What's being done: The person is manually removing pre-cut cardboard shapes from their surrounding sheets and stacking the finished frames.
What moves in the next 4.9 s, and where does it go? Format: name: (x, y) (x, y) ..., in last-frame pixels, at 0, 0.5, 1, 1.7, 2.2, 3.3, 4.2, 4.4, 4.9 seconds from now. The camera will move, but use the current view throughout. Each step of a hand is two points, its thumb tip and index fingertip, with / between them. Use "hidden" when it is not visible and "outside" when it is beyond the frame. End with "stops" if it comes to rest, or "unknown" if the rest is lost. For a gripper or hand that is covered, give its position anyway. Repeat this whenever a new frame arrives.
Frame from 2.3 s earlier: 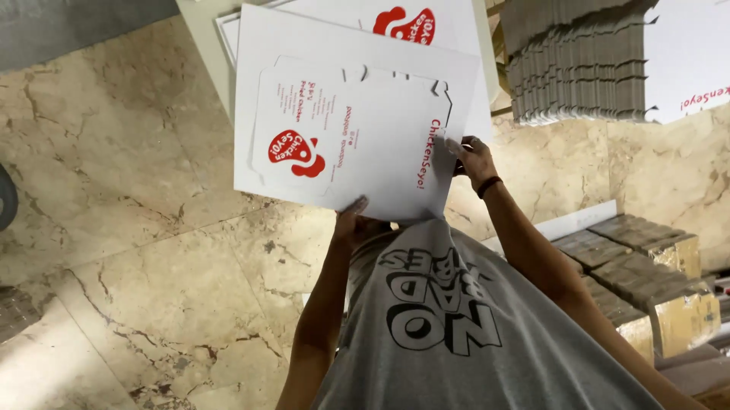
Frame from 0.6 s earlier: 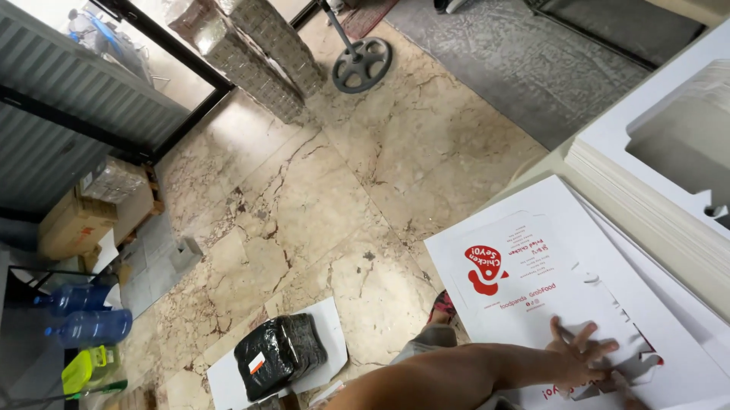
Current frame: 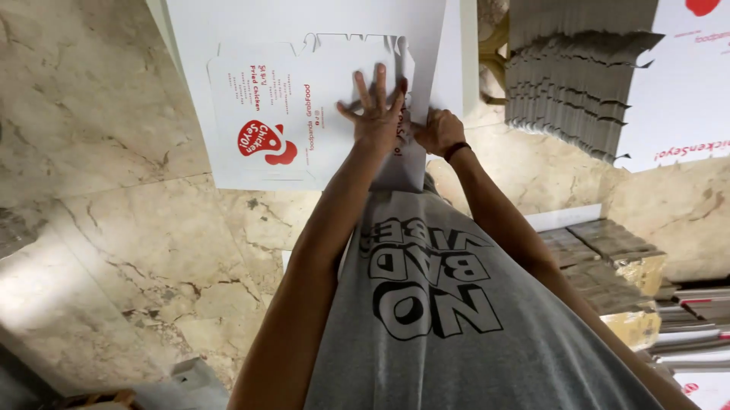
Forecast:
white cardboard border frame: (310, 91) (311, 95) (316, 75) (281, 87) (327, 60) (316, 75) (316, 79) (317, 82) (320, 88)
printed die-cut box blank: (310, 108) (307, 103) (320, 88) (287, 90) (333, 65) (322, 83) (324, 82) (322, 83) (325, 92)
left hand: (381, 130)/(405, 85) (383, 125)/(402, 70) (225, 130)/(207, 126) (272, 167)/(235, 138) (413, 108)/(402, 54) (413, 123)/(417, 70) (362, 130)/(399, 128) (358, 136)/(396, 130) (347, 134)/(387, 127)
right hand: (402, 121)/(420, 122) (400, 142)/(413, 152) (393, 171)/(392, 157) (208, 95)/(187, 87) (370, 96)/(358, 84) (429, 126)/(433, 139) (405, 131)/(400, 144) (397, 134)/(391, 155) (393, 141)/(387, 154)

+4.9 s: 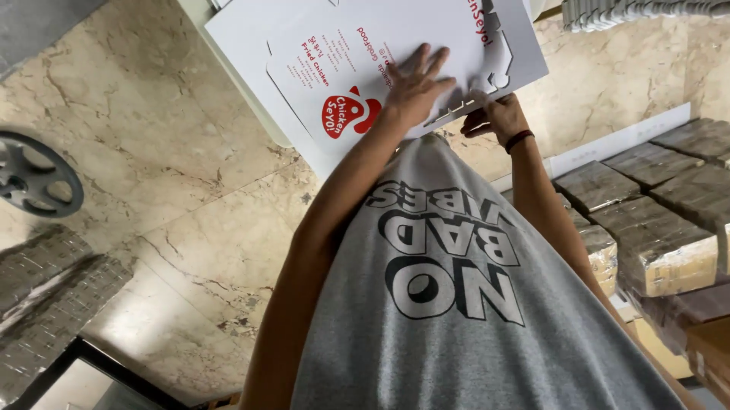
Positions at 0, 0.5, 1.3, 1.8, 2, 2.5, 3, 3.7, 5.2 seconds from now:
white cardboard border frame: (376, 55) (377, 56) (381, 39) (383, 33) (379, 30) (372, 48) outside outside outside
left hand: (413, 97)/(454, 77) (397, 108)/(411, 49) (399, 106)/(412, 55) (329, 133)/(283, 135) (325, 126)/(288, 137) (301, 139)/(265, 138) outside outside (289, 102)/(279, 95)
right hand: (468, 89)/(461, 106) (420, 112)/(416, 134) (422, 117)/(417, 145) (489, 25)/outside (475, 15)/outside outside outside outside (461, 23)/(461, 1)

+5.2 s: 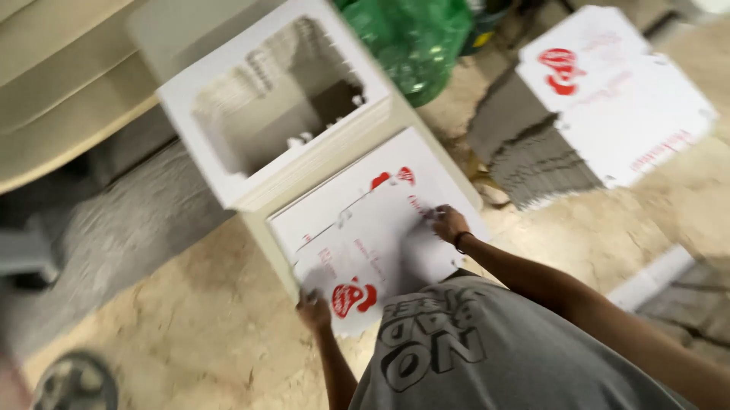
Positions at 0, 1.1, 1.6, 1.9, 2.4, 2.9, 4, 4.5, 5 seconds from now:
printed die-cut box blank: (376, 253) (612, 82) (603, 100) (597, 98) (595, 88) stops
printed pre-cut cardboard sheet: (348, 191) (348, 191) (348, 191) (348, 191) (371, 216) (377, 217) (380, 218) (377, 218) (368, 219)
left hand: (315, 290)/(308, 286) (531, 8)/outside (546, 37)/(524, 33) (548, 37)/(536, 37) (412, 175)/(399, 161) (292, 211)/(279, 201) (304, 213)/(290, 204) (304, 212)/(287, 208) (376, 150)/(378, 142)
right hand: (431, 223)/(428, 211) (687, 149)/(678, 155) (718, 104)/(717, 104) (709, 98)/(694, 101) (665, 121)/(679, 110) (482, 226)/(485, 218) (472, 232)/(482, 219) (471, 230)/(482, 217) (465, 229)/(477, 219)

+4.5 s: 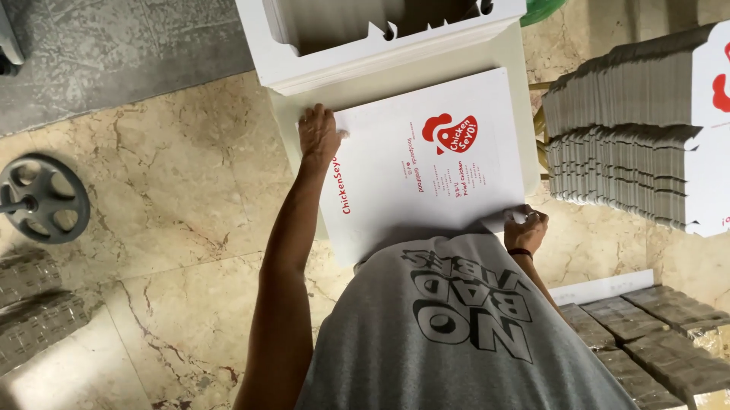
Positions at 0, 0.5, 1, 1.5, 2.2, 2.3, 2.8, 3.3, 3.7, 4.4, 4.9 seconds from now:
printed pre-cut cardboard sheet: (420, 165) (414, 162) (424, 167) (415, 187) (430, 194) (433, 195) (425, 189) (430, 188) (443, 192) (426, 178) (422, 184)
left hand: (347, 132)/(329, 119) (459, 91)/(465, 81) (489, 100)/(492, 69) (336, 253)/(318, 241) (491, 197)/(495, 157) (489, 196)/(500, 148) (471, 190)/(491, 148) (472, 188)/(481, 154) (455, 191)/(467, 143) (437, 193)/(467, 169) (436, 219)/(466, 189)
right hand: (511, 217)/(528, 208) (507, 216)/(523, 209) (512, 227)/(516, 219) (501, 237)/(496, 239) (515, 228)/(513, 227) (514, 225)/(512, 226) (502, 129)/(502, 136) (512, 120)/(499, 122) (503, 144)/(492, 138) (530, 235)/(522, 244) (480, 232)/(484, 230)

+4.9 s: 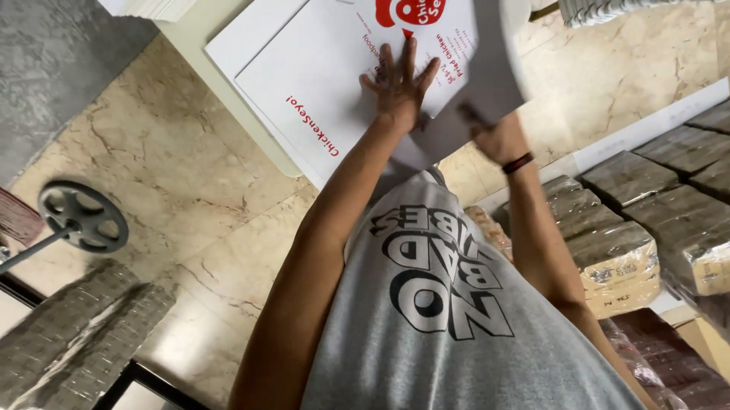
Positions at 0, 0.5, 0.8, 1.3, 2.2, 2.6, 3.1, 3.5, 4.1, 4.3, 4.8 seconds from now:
printed pre-cut cardboard sheet: (371, 74) (384, 75) (379, 86) (375, 75) (382, 102) (389, 97) (378, 103) (378, 106) (410, 73) (419, 73) (414, 96)
left hand: (413, 111)/(437, 59) (409, 118)/(436, 58) (414, 113)/(433, 72) (346, 172)/(369, 128) (348, 172)/(382, 124) (352, 169)/(385, 127) (338, 155)/(382, 127) (346, 143)/(387, 115) (341, 140)/(360, 75) (342, 115)/(358, 71) (367, 63)/(354, 36)
right hand: (462, 109)/(467, 105) (467, 149)/(464, 144) (466, 148)/(458, 126) (415, 152)/(414, 159) (385, 167)/(386, 170) (409, 149)/(409, 144) (406, 156)/(403, 159) (365, 181)/(366, 167) (337, 202)/(339, 187) (352, 204)/(354, 185) (402, 199)/(413, 187)

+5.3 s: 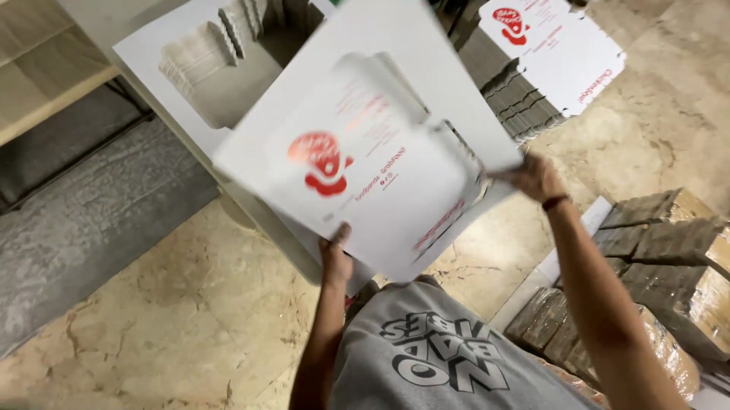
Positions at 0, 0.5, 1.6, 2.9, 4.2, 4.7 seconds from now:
printed pre-cut cardboard sheet: (371, 154) (375, 216) (360, 194) (365, 197) (367, 202) (367, 209)
left hand: (352, 218)/(342, 218) (371, 289)/(372, 297) (361, 280)/(337, 297) (432, 193)/(423, 168) (407, 211)/(421, 173) (384, 232)/(396, 196)
right hand: (492, 181)/(498, 155) (450, 205)/(462, 199) (428, 172)/(432, 168) (433, 172)/(452, 169) (440, 203)/(444, 216) (429, 214)/(424, 234)

